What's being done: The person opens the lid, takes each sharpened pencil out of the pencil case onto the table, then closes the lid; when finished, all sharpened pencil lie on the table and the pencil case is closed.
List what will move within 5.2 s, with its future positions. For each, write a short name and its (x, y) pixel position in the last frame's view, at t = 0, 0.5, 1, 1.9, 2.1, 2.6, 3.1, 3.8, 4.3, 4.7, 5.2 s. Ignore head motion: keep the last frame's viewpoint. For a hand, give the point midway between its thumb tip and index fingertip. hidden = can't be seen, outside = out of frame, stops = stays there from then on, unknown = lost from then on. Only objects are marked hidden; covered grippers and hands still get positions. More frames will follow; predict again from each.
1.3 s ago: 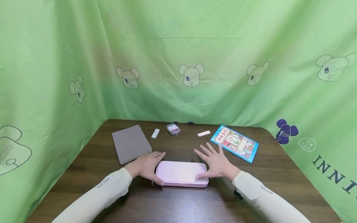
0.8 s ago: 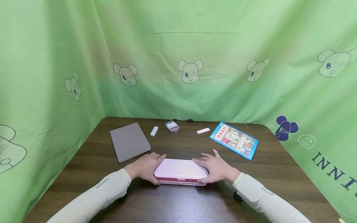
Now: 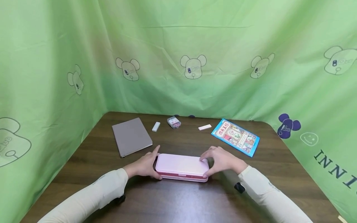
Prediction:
pink pencil case lid: (182, 164) (181, 157) (183, 145) stops
red pencil: hidden hidden hidden hidden hidden (182, 160) (188, 156) (220, 154) (226, 159) stops
right hand: (204, 171) (207, 162) (206, 139) (203, 159) (203, 164) (204, 166) (210, 158) (238, 157) (246, 163) (245, 162) (232, 161)

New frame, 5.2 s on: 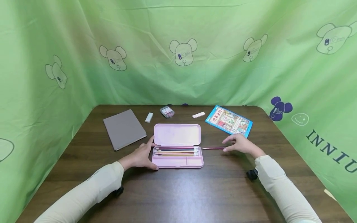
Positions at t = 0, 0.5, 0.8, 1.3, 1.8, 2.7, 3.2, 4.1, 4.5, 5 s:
pale orange pencil: hidden hidden hidden (178, 152) (179, 150) (212, 147) (223, 148) stops
right hand: (226, 148) (210, 149) (202, 151) (198, 155) (200, 153) (230, 150) (245, 151) (241, 148) (231, 146) (219, 146)

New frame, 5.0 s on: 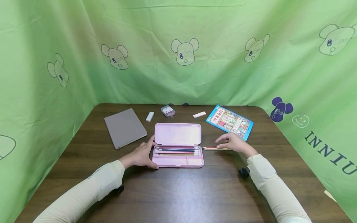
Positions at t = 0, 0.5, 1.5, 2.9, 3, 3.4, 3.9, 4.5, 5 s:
pink pencil: hidden hidden (180, 151) (184, 149) (188, 148) (206, 146) (222, 147) (224, 150) (221, 150)
right hand: (219, 146) (210, 147) (199, 154) (205, 149) (209, 149) (226, 149) (244, 151) (247, 153) (236, 148)

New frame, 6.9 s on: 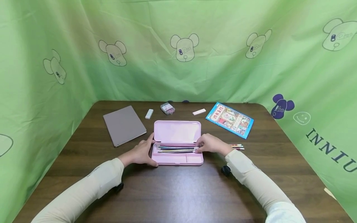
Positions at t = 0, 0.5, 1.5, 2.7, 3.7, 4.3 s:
dark blue pencil: (179, 149) (184, 146) (219, 144) (222, 149) stops
right hand: (198, 152) (206, 148) (240, 148) (243, 149) (220, 147) (208, 146)

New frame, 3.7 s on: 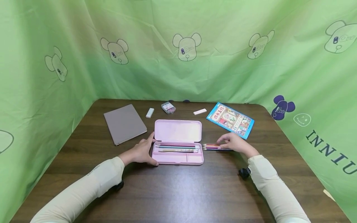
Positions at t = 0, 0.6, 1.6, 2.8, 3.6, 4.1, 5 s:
yellow pencil: (178, 151) (178, 151) (179, 150) (209, 146) (224, 151) (221, 152) (221, 152)
right hand: (220, 147) (209, 146) (199, 152) (229, 151) (245, 154) (238, 149) (209, 148)

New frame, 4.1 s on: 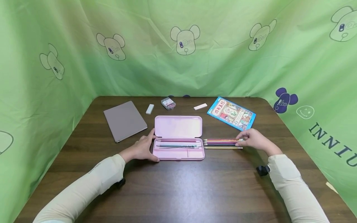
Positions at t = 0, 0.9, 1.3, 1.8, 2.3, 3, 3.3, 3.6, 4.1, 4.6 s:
light blue pencil: (179, 146) (179, 146) (179, 146) (178, 146) (179, 145) (204, 141) (214, 143) (222, 145) stops
right hand: (240, 144) (209, 144) (202, 146) (198, 148) (198, 146) (225, 144) (235, 145) (246, 147) (245, 145) (224, 140)

